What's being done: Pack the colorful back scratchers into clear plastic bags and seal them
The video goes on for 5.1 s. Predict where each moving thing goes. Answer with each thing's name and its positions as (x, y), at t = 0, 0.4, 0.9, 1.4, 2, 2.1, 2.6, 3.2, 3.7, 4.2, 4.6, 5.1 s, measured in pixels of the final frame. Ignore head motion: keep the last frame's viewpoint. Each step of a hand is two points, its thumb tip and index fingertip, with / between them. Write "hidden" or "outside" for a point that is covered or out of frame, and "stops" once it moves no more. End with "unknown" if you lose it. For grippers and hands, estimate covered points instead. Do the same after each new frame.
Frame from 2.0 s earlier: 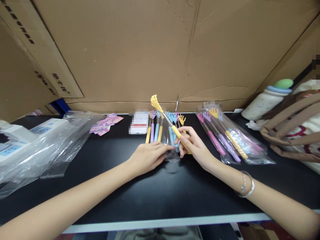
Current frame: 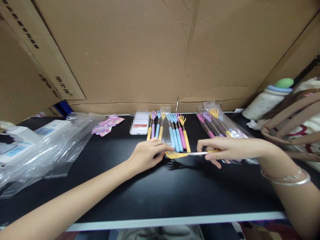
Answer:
yellow back scratcher: (201, 153) (200, 152) (182, 145) (175, 145) (175, 144) (175, 144) (172, 146) (171, 144) (172, 145) (171, 145) (168, 145) (167, 140)
clear plastic bag: (166, 134) (165, 134) (157, 127) (154, 123) (162, 123) (162, 121) (166, 129) (168, 126) (167, 130) (166, 132) (166, 133) (167, 137)
left hand: (163, 151)/(172, 150) (164, 149)/(173, 148) (162, 144)/(171, 140) (161, 142)/(170, 138) (166, 151)/(177, 150) (166, 151)/(177, 151) (165, 147)/(175, 141) (165, 148)/(174, 149) (166, 151)/(175, 151) (165, 148)/(173, 147) (166, 149)/(172, 148) (167, 152)/(174, 154)
right hand: (204, 158)/(208, 160) (199, 156)/(204, 159) (185, 151)/(184, 148) (175, 149)/(172, 141) (174, 152)/(172, 140) (174, 153)/(172, 140) (173, 169)/(168, 137) (173, 167)/(169, 136) (172, 154)/(170, 139) (174, 153)/(174, 137) (172, 175)/(167, 146) (170, 164)/(171, 147)

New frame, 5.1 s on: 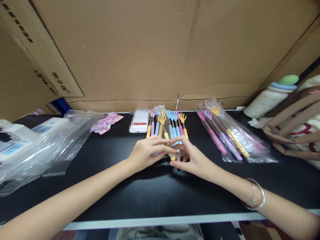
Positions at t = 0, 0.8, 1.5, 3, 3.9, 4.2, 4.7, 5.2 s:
left hand: (167, 151)/(174, 152) (171, 161)/(178, 160) (172, 161)/(179, 159) (172, 170)/(176, 164) (164, 159)/(161, 157) (164, 159)/(160, 157) (163, 160)/(161, 154) (160, 156)/(160, 152)
right hand: (169, 163)/(171, 146) (175, 157)/(174, 147) (176, 155)/(174, 151) (176, 159)/(174, 157) (176, 159)/(171, 160) (175, 159)/(171, 160) (175, 159)/(168, 161) (176, 156)/(170, 158)

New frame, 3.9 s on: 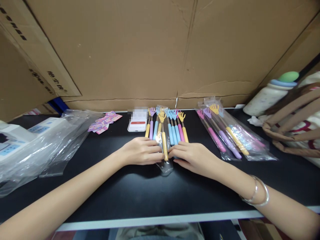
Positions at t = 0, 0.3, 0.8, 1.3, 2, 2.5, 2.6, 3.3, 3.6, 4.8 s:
yellow back scratcher: (163, 135) (163, 135) (162, 135) (162, 135) (169, 128) (174, 143) (170, 150) (166, 159) (166, 161) (170, 163)
clear plastic bag: (163, 139) (163, 139) (163, 139) (163, 138) (167, 142) (171, 147) (168, 151) (166, 161) (166, 163) (171, 166)
left hand: (163, 158)/(160, 155) (163, 158)/(159, 156) (162, 159)/(160, 153) (159, 155)/(159, 151) (175, 128)/(171, 128) (175, 92)/(171, 96) (169, 104)/(166, 107) (163, 116)/(163, 120) (163, 118)/(165, 117) (162, 123)/(162, 123)
right hand: (175, 158)/(170, 159) (174, 157)/(170, 158) (173, 158)/(167, 159) (175, 155)/(169, 157) (176, 135)/(174, 128) (183, 94)/(180, 89) (174, 104)/(172, 103) (168, 119)/(168, 118) (169, 120)/(170, 120) (168, 124)/(168, 122)

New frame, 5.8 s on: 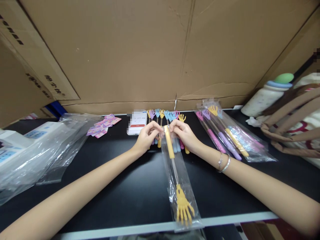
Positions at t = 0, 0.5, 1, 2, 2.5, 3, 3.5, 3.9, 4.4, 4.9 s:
yellow back scratcher: (174, 167) (171, 173) (166, 175) stops
clear plastic bag: (175, 171) (172, 176) (167, 177) stops
right hand: (171, 127)/(171, 131) (172, 129)/(172, 131) (172, 130)/(170, 134) (168, 128)/(168, 130) (166, 131)/(167, 130) (166, 131)/(167, 129) (167, 132)/(167, 130) (167, 132)/(166, 132) (167, 129)/(165, 129) (164, 130)/(167, 134)

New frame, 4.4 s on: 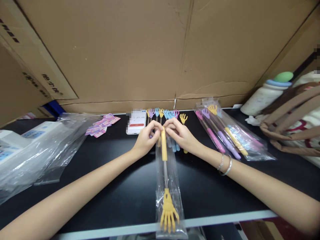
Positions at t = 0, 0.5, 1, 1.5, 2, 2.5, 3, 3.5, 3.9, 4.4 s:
yellow back scratcher: (166, 171) (166, 173) (165, 171) (166, 171) (166, 171) (166, 172) (166, 170) (158, 157) (160, 121) (168, 127)
clear plastic bag: (167, 174) (167, 175) (167, 174) (167, 174) (168, 174) (168, 174) (168, 173) (157, 162) (158, 124) (166, 124)
left hand: (160, 130)/(162, 131) (160, 130)/(162, 131) (161, 127)/(159, 123) (163, 127)/(158, 134) (164, 128)/(158, 135) (164, 128)/(159, 135) (164, 127)/(159, 134) (165, 117)/(161, 119) (176, 86)/(172, 85) (165, 137)/(169, 139)
right hand: (166, 129)/(165, 128) (163, 129)/(166, 133) (165, 127)/(166, 131) (165, 128)/(166, 132) (165, 128)/(167, 133) (165, 129)/(169, 133) (164, 128)/(169, 132) (165, 121)/(165, 123) (176, 93)/(178, 91) (183, 140)/(175, 141)

